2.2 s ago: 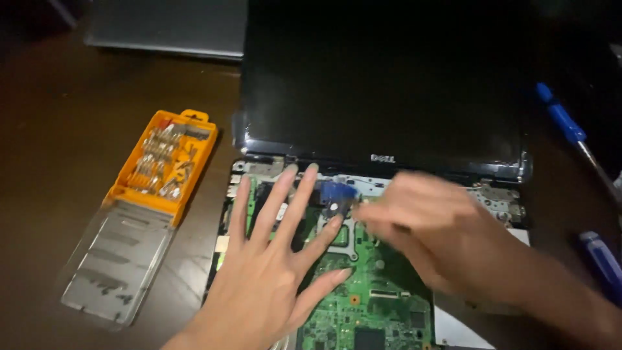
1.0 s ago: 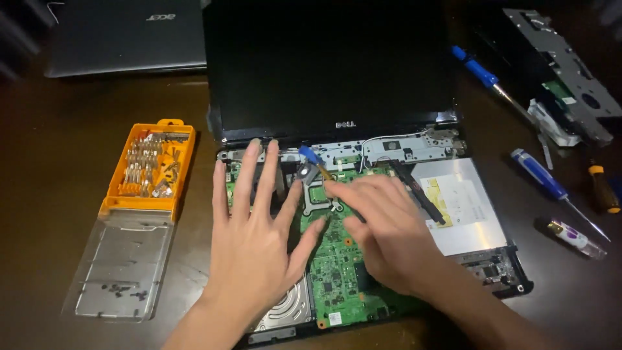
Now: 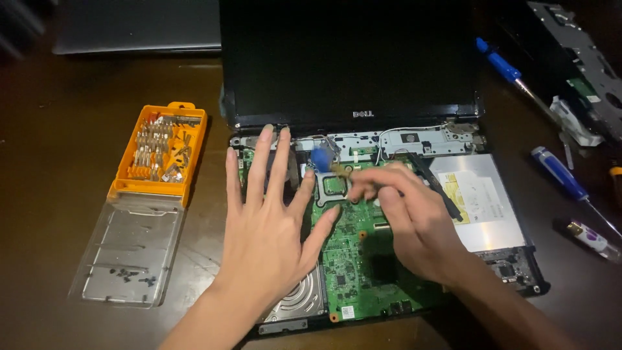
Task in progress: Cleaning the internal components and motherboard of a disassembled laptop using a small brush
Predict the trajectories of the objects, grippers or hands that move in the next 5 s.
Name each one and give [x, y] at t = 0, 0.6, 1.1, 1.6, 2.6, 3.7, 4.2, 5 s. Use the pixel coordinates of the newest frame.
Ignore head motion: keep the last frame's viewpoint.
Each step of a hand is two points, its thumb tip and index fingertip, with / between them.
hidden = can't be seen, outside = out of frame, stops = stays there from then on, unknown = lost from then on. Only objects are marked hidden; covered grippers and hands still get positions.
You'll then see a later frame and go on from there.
small brush with blue bristles: [344, 172] [347, 162] [394, 156] [438, 275] [363, 262] hidden hidden hidden
left hand: [339, 211]/[311, 170] [338, 211]/[312, 171] [338, 212]/[313, 171] [326, 206]/[319, 168] [298, 190]/[299, 149] [295, 187]/[276, 142] [297, 185]/[282, 142] [297, 186]/[283, 145]
right hand: [384, 190]/[353, 179] [381, 184]/[353, 165] [428, 163]/[399, 162] [495, 282]/[466, 276] [376, 324]/[372, 306] [415, 300]/[422, 315] unknown

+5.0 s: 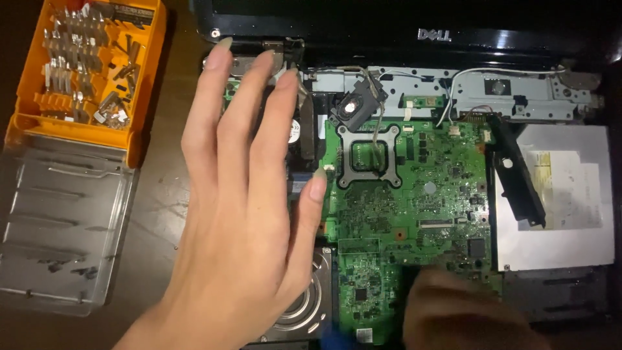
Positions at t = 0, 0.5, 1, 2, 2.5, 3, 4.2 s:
small brush with blue bristles: hidden hidden [387, 290] [385, 292] [392, 269] [399, 245] hidden
right hand: [455, 246]/[468, 317] [390, 343]/[387, 336] [426, 322]/[403, 296] [423, 292]/[380, 277] unknown

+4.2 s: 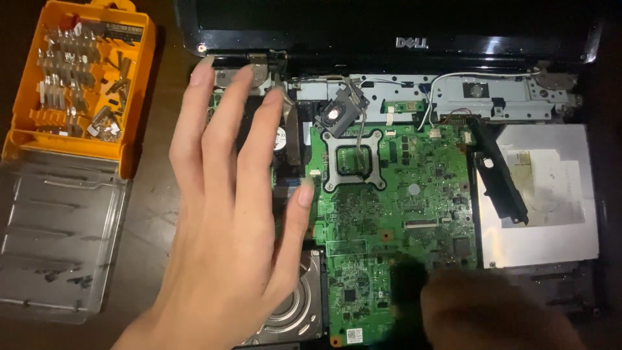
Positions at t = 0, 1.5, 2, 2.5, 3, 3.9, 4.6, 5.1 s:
small brush with blue bristles: hidden [454, 221] [502, 311] [509, 303] [486, 289] outside [495, 332] [459, 213]
left hand: [303, 182]/[279, 98] [337, 212]/[296, 111] [335, 212]/[296, 111] [340, 213]/[301, 113] [342, 215]/[299, 113] [352, 226]/[309, 117] [374, 265]/[335, 131] [389, 291]/[343, 134]
right hand: [532, 288]/[527, 290] [543, 259]/[482, 297] [542, 255]/[505, 306] [568, 260]/[474, 286] [529, 299]/[497, 304] outside [528, 286]/[487, 309] [554, 242]/[480, 249]

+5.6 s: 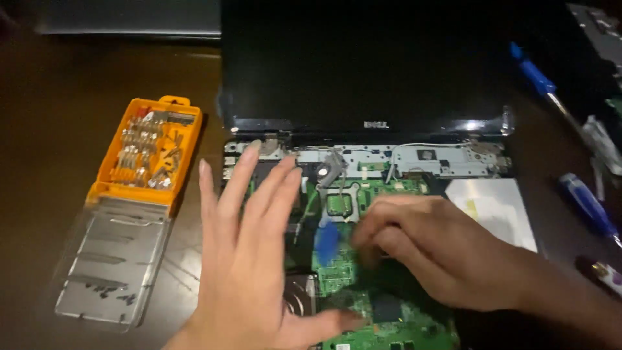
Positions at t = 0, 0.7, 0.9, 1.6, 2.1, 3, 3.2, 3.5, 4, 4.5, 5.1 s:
small brush with blue bristles: [354, 239] [366, 173] [354, 166] [311, 140] [326, 191] [266, 233] [271, 237] [275, 256] [197, 211] [197, 226] [220, 268]
left hand: [352, 321]/[294, 173] [368, 313]/[374, 305] [369, 326]/[385, 307] [364, 328]/[388, 309] [359, 332]/[395, 308] [358, 305]/[391, 289] [356, 303]/[389, 290] [355, 328]/[386, 300] [340, 308]/[377, 289] [339, 334]/[381, 302] [347, 331]/[382, 286]
right hand: [387, 226]/[372, 256] [411, 173]/[380, 197] [400, 203]/[411, 242] [352, 153]/[331, 162] [315, 148]/[335, 190] [279, 194]/[296, 223] [274, 194]/[308, 238] [249, 203]/[280, 245] [247, 208]/[235, 228] [228, 218]/[237, 238] [198, 242]/[228, 266]

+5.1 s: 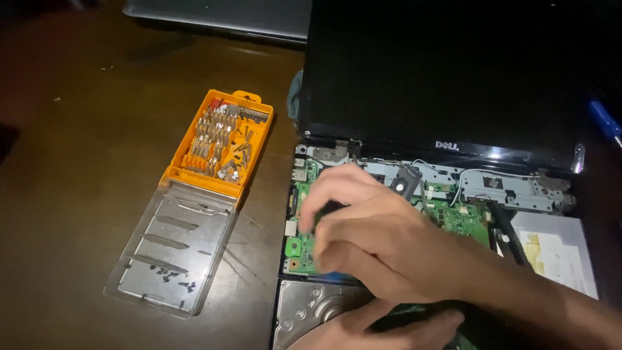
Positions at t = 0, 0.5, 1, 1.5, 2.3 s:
small brush with blue bristles: [330, 272] [356, 274] [381, 239] [473, 289] [544, 287]
left hand: outside/[455, 311] outside/[458, 315] [405, 342]/[442, 336] outside [369, 291]/[370, 324]
right hand: [319, 244]/[328, 270] [342, 234]/[350, 266] [424, 224]/[401, 251] [530, 267]/[511, 282] [575, 335]/[579, 320]

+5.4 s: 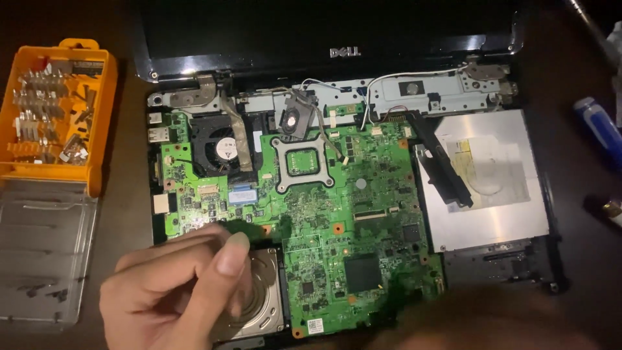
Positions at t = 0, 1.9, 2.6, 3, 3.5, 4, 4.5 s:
small brush with blue bristles: hidden hidden [364, 237] [336, 212] [345, 293] [279, 155] [352, 225]
left hand: [243, 244]/[246, 318] [318, 267]/[268, 157] [196, 264]/[202, 282] [211, 272]/[229, 267] [195, 251]/[223, 311] [177, 286]/[197, 338] [174, 293]/[195, 340]

